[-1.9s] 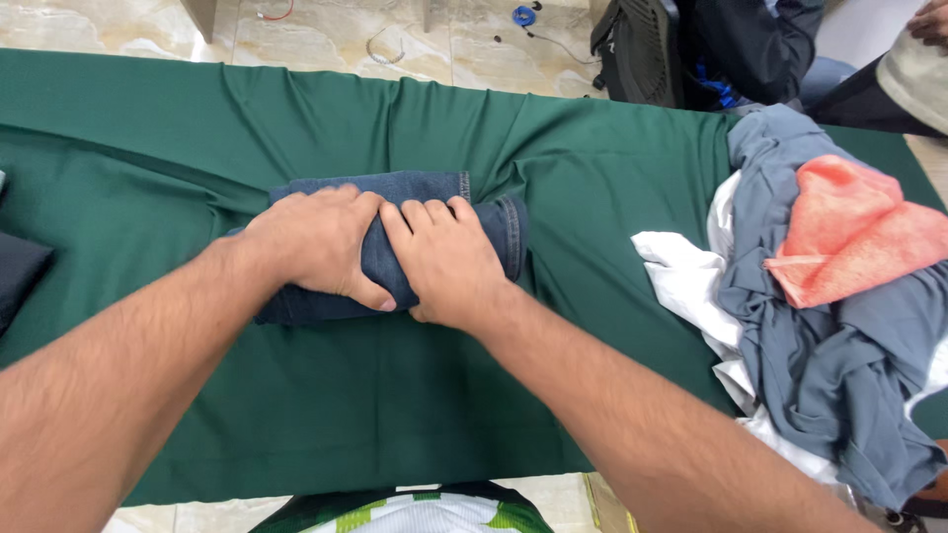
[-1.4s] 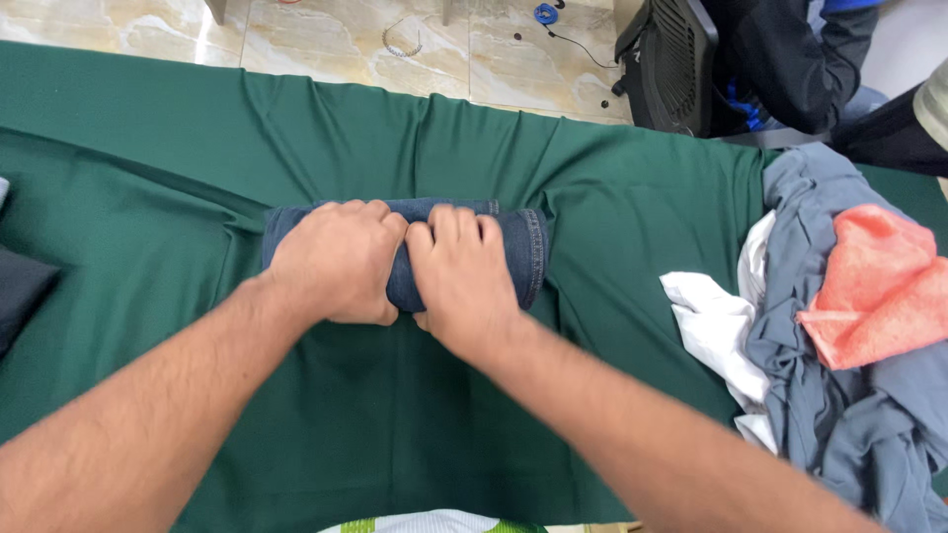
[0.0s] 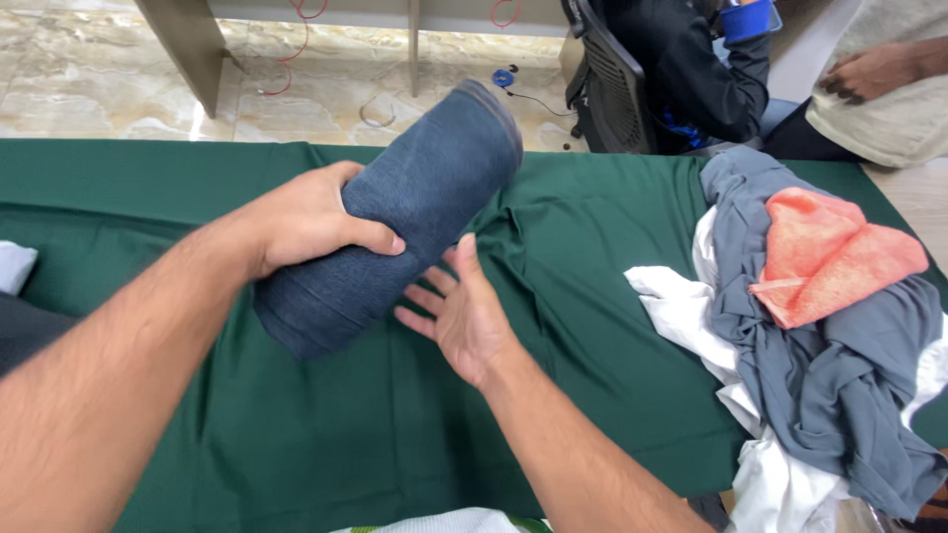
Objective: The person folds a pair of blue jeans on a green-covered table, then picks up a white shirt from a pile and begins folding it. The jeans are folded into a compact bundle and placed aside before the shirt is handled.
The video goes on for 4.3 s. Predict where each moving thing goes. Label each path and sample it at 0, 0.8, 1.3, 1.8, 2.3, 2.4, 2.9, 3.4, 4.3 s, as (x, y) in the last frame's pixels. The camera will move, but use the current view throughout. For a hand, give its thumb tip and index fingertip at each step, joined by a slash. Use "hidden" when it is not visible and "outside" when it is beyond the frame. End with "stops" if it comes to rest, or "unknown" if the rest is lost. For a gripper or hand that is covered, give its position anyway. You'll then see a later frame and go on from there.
blue jeans: (393, 219) (416, 328) (426, 326) (431, 326) (411, 330) (396, 321) (153, 356) outside outside
left hand: (396, 245)/(377, 188) (430, 328)/(370, 272) (424, 322)/(385, 260) (432, 319)/(388, 259) (409, 299)/(366, 259) (378, 292)/(345, 247) (129, 360)/(134, 312) outside outside
right hand: (473, 237)/(432, 246) (424, 264)/(444, 217) (400, 264)/(390, 256) (405, 263)/(407, 227) (419, 281)/(416, 300) (403, 280)/(409, 278) (152, 308)/(161, 315) outside outside/(118, 315)

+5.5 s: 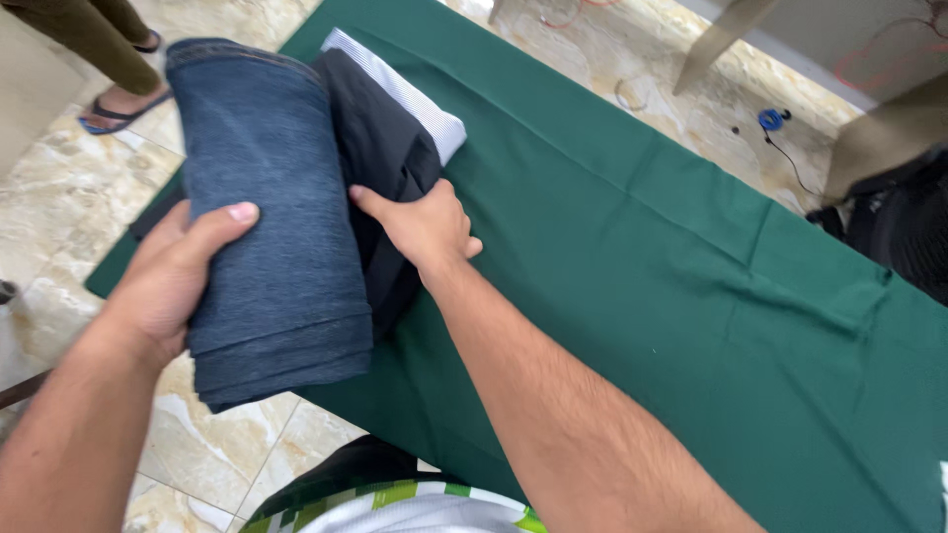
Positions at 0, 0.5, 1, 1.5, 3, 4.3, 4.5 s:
blue jeans: (271, 222) (253, 219) (246, 218) (280, 229) hidden hidden hidden
folded stack of black and pale striped garments: (370, 163) (365, 146) (417, 140) (432, 119) hidden hidden hidden
left hand: (249, 207)/(259, 194) (219, 213)/(234, 182) (235, 209)/(239, 190) (270, 224)/(253, 236) outside outside outside
right hand: (353, 197)/(432, 192) (369, 151)/(419, 146) (474, 156)/(535, 136) (329, 210)/(355, 168) outside outside outside

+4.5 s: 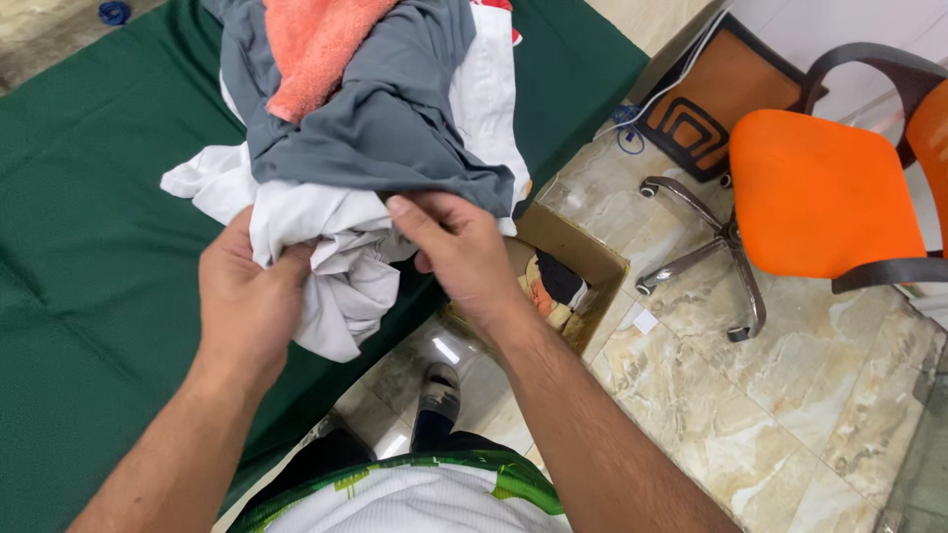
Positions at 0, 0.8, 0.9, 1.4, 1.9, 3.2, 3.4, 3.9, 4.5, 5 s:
white shirt: (326, 244) (355, 120) (279, 105) (228, 206) (257, 219) (326, 230) (291, 245) (331, 277) (295, 312) (307, 287)
gray garment: (378, 118) (167, 1) outside (340, 46) stops
left hand: (323, 241)/(324, 205) (326, 253)/(252, 125) (299, 214)/(263, 141) (217, 227)/(275, 213) (162, 266)/(67, 267) (210, 270)/(143, 253) (82, 291)/(101, 277) (263, 281)/(211, 235) (271, 263)/(264, 226) (144, 259)/(160, 214)
right hand: (397, 203)/(386, 212) (269, 117)/(297, 88) (201, 126)/(247, 97) (310, 224)/(394, 151) (291, 330)/(280, 270) (233, 403)/(204, 391) (268, 300)/(256, 281) (432, 195)/(469, 119) (202, 291)/(215, 241) (367, 154)/(354, 112)

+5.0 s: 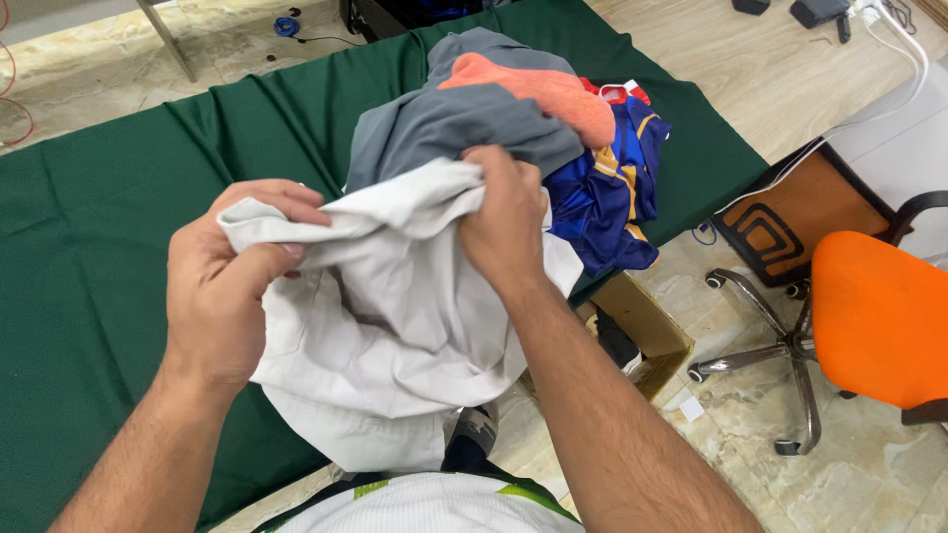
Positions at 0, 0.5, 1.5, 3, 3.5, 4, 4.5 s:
white shirt: (400, 303) (437, 272) (410, 338) (341, 348) (339, 330) (339, 330) (300, 336)
gray garment: (452, 126) (520, 31) (445, 117) (448, 140) (474, 172) (500, 168) (450, 163)
salmon-pink towel: (541, 92) (600, 3) (519, 53) stops
left hand: (299, 251)/(320, 217) (327, 237)/(287, 152) (401, 271)/(423, 256) (340, 258)/(344, 180) (450, 246)/(381, 177) (477, 244)/(445, 172) (314, 393)/(272, 300)
right hand: (468, 198)/(469, 163) (451, 133)/(482, 96) (494, 230)/(493, 188) (418, 249)/(421, 226) (459, 260)/(513, 229) (481, 239)/(509, 207) (339, 315)/(345, 270)

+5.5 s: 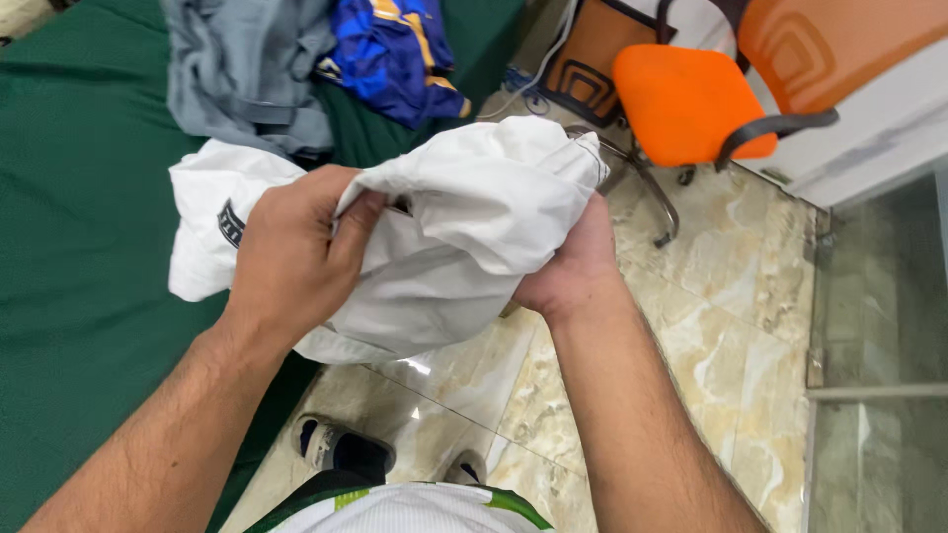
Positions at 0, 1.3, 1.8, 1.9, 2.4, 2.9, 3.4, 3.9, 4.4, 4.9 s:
white shirt: (422, 237) (625, 371) (605, 339) (599, 343) (583, 371) (570, 353) (639, 333) (645, 282) (590, 315) (650, 323)
left hand: (388, 194)/(394, 178) (698, 346)/(674, 226) (694, 162)/(675, 184) (712, 174)/(689, 177) (655, 239)/(664, 247) (638, 131)/(616, 163) (591, 308)/(581, 313) (648, 142)/(684, 163) (611, 225)/(600, 203) (591, 334)/(598, 292)
right hand: (557, 147)/(487, 134) (772, 283)/(770, 294) (798, 257)/(770, 270) (788, 257)/(767, 284) (639, 361)/(687, 279) (717, 272)/(680, 255) (827, 284)/(800, 245) (644, 280)/(647, 264) (737, 290)/(697, 252) (813, 295)/(777, 242)

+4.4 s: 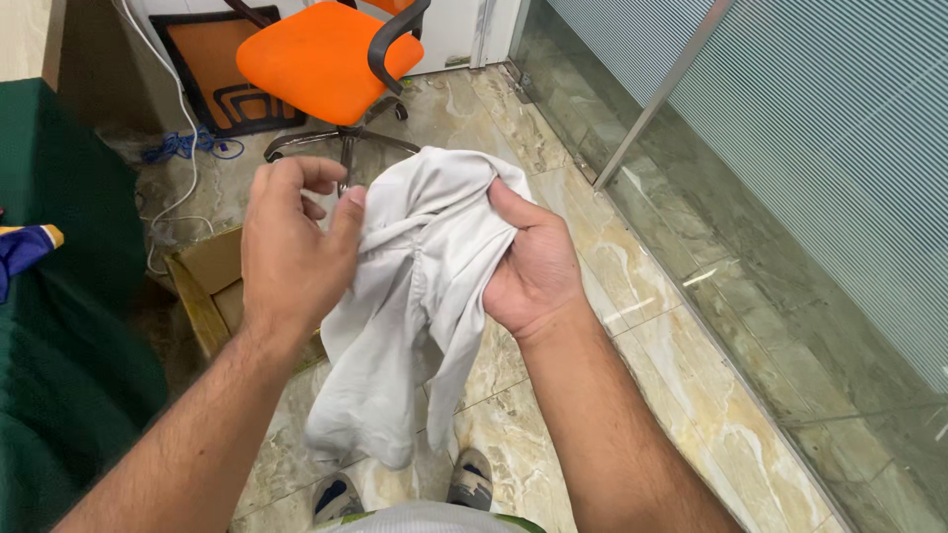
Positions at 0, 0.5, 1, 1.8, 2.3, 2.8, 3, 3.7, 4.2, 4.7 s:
white shirt: (415, 281) (463, 250) (454, 244) (443, 276) (413, 288) (401, 277) (405, 266) (387, 304) (414, 305) (447, 301)
left hand: (362, 199)/(340, 186) (427, 296)/(412, 255) (434, 248)/(429, 248) (395, 167)/(411, 181) (365, 140)/(358, 182) (349, 129)/(345, 159) (316, 101)/(333, 136) (372, 141)/(398, 178) (351, 140)/(366, 180) (438, 130)/(424, 171)
right hand: (495, 178)/(446, 169) (533, 147)/(483, 123) (463, 191)/(454, 146) (501, 218)/(476, 220) (424, 213)/(488, 176) (417, 210)/(436, 218) (465, 199)/(480, 208) (416, 261)/(428, 242) (457, 206)/(443, 191) (470, 168)/(464, 141)

